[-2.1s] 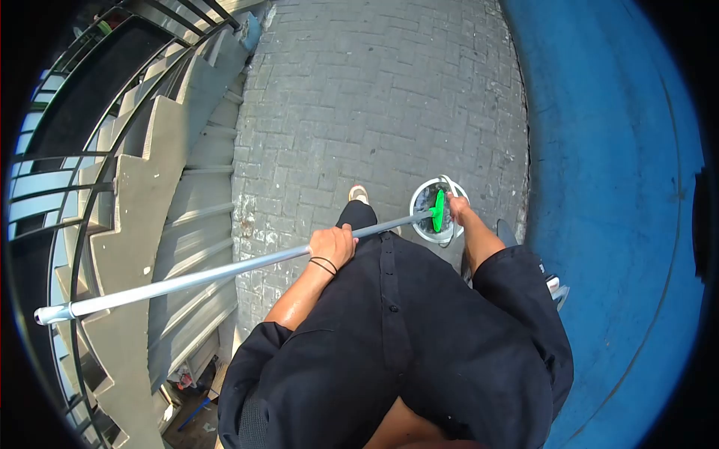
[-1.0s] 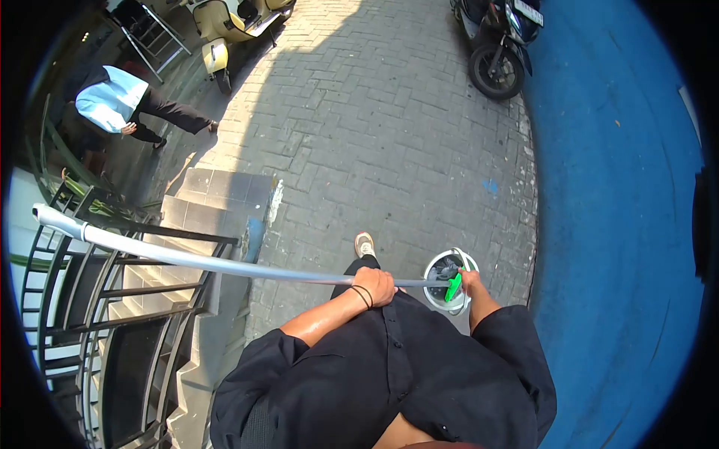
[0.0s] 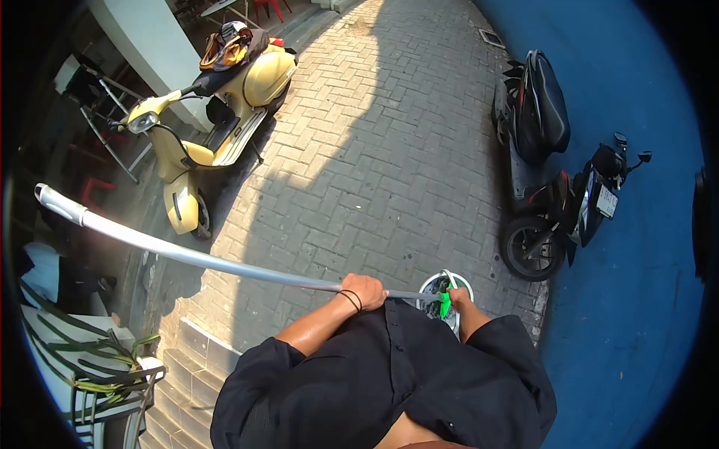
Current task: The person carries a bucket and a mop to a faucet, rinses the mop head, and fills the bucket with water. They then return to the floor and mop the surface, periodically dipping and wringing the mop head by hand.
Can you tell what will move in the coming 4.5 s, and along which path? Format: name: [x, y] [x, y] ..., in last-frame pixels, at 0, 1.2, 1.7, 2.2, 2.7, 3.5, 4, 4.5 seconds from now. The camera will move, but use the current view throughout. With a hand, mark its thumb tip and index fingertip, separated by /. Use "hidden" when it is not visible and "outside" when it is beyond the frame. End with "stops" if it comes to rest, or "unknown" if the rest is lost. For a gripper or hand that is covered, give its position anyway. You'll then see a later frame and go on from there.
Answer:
string mop with green clamp: [298, 281] [322, 29] outside outside outside outside outside outside
pale plastic bucket: [444, 300] [355, 31] [322, 3] outside outside outside outside outside
left hand: [389, 294]/[370, 293] [319, 29]/[321, 32] outside outside outside outside stops
right hand: [447, 290]/[450, 297] [346, 12]/[351, 17] outside outside outside outside outside outside

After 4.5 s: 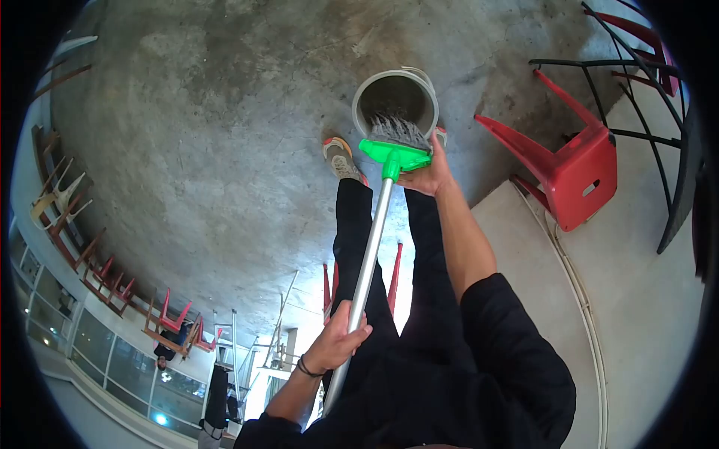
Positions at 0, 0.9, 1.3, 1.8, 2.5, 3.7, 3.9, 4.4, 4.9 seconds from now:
string mop with green clamp: [372, 249] [385, 232] [386, 233] [393, 232] [403, 231] [405, 250] [413, 250] [403, 258] [380, 266]
left hand: [371, 328]/[363, 320] [351, 307]/[367, 302] [356, 142]/[377, 146] [396, 123]/[401, 128] [401, 99]/[411, 94] [396, 104]/[408, 112] [401, 110]/[422, 112] [414, 120]/[415, 117] [413, 121]/[405, 119]
right hand: [434, 134]/[406, 153] [402, 132]/[396, 135] [413, 139]/[395, 133] [431, 147]/[407, 134] [432, 160]/[416, 147] [436, 168]/[425, 162] [441, 175]/[429, 169] [428, 177]/[417, 174] [395, 180]/[393, 183]

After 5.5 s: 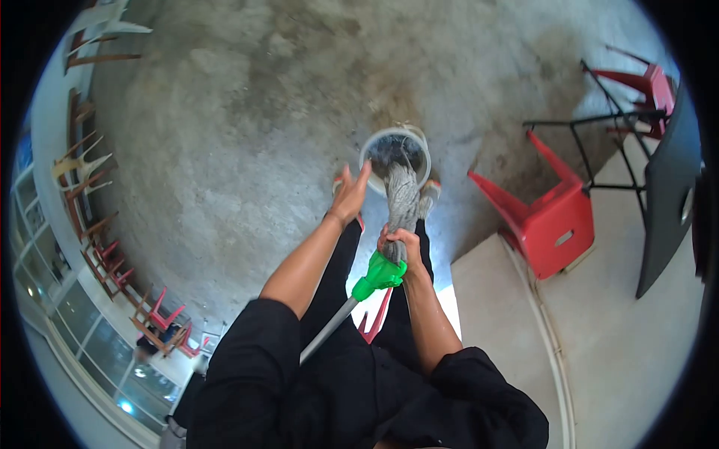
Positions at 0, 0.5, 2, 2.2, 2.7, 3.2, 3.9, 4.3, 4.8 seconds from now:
string mop with green clamp: [346, 310] [283, 322] [241, 269] [226, 272] [236, 238] [229, 242] [239, 188] [197, 272] [178, 238]
left hand: [368, 171]/[357, 176] [284, 349]/[299, 353] [210, 386]/[213, 390] [193, 384]/[198, 390] [196, 334]/[197, 339] [152, 358]/[151, 361] [166, 294]/[165, 294] [155, 378]/[154, 383] [157, 321]/[159, 324]
right hand: [391, 233]/[385, 234] [385, 164]/[301, 161] [251, 236]/[252, 249] [231, 261]/[239, 267] [261, 208]/[264, 216] [215, 248]/[219, 258] [294, 137]/[285, 155] [186, 286]/[194, 292] [205, 196]/[210, 209]

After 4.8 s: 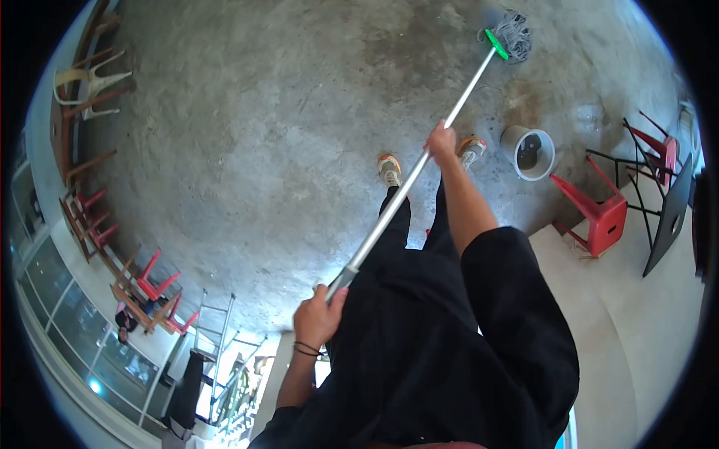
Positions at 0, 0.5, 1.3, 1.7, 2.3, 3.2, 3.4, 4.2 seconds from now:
string mop with green clamp: [425, 159] [333, 226] [339, 241] [336, 194] [407, 72] outside outside hidden
left hand: [340, 297]/[324, 303] [314, 385]/[316, 393] [349, 401]/[351, 406] [341, 378]/[337, 371] [382, 265]/[372, 281] [316, 6]/[301, 37] outside/[219, 14] unknown
right hand: [434, 123]/[427, 139] [322, 245]/[334, 244] [338, 267]/[348, 257] [330, 220]/[335, 212] [390, 85]/[397, 85] outside outside outside

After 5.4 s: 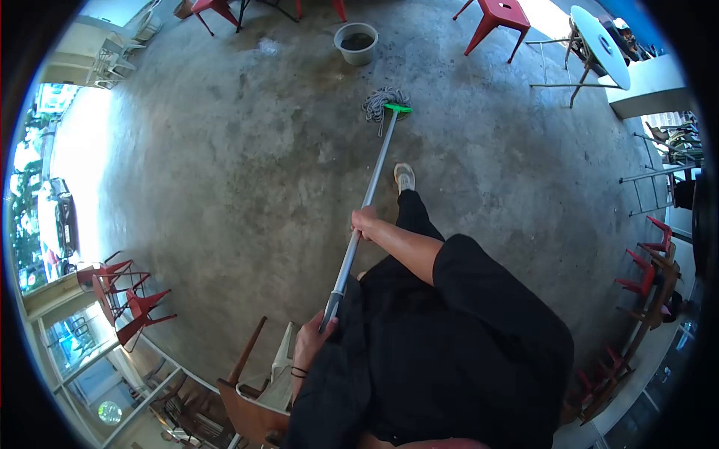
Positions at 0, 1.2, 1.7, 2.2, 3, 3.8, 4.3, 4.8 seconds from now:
string mop with green clamp: [367, 202] [343, 137] [331, 215] [490, 242] outside outside outside outside
left hand: [336, 318]/[329, 313] [299, 218]/[296, 240] [137, 279]/[138, 263] [413, 323]/[439, 257] unknown
right hand: [357, 213]/[357, 215] [340, 148]/[350, 149] [321, 219]/[321, 222] [458, 236]/[455, 240] [438, 17]/[438, 19] outside [417, 48]/[418, 49] outside

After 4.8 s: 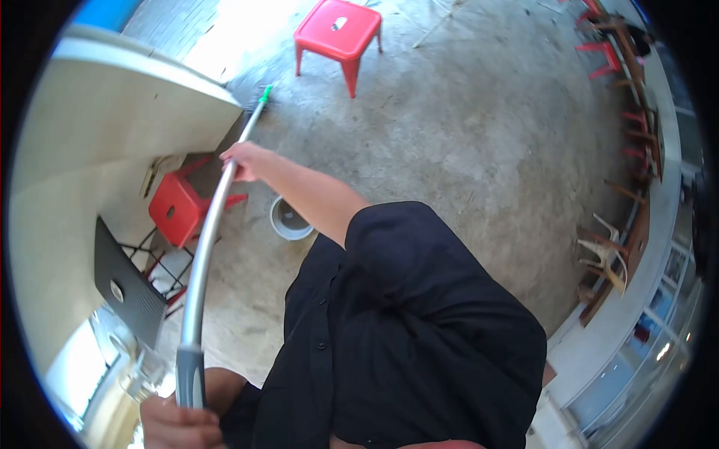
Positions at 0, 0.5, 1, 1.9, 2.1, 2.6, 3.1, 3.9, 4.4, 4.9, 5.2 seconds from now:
string mop with green clamp: [227, 177] [475, 263] [605, 264] [580, 145] [575, 136] [552, 136] [554, 133] [554, 121] [535, 116] [520, 126] [548, 113]
right hand: [222, 157]/[227, 158] [387, 198]/[387, 205] [568, 210]/[557, 208] [554, 136]/[551, 138] [559, 131]/[556, 134] [553, 134]/[550, 140] [552, 133]/[550, 137] [545, 119]/[544, 127] [520, 115]/[520, 120] [509, 128]/[510, 137] [540, 109]/[539, 115]

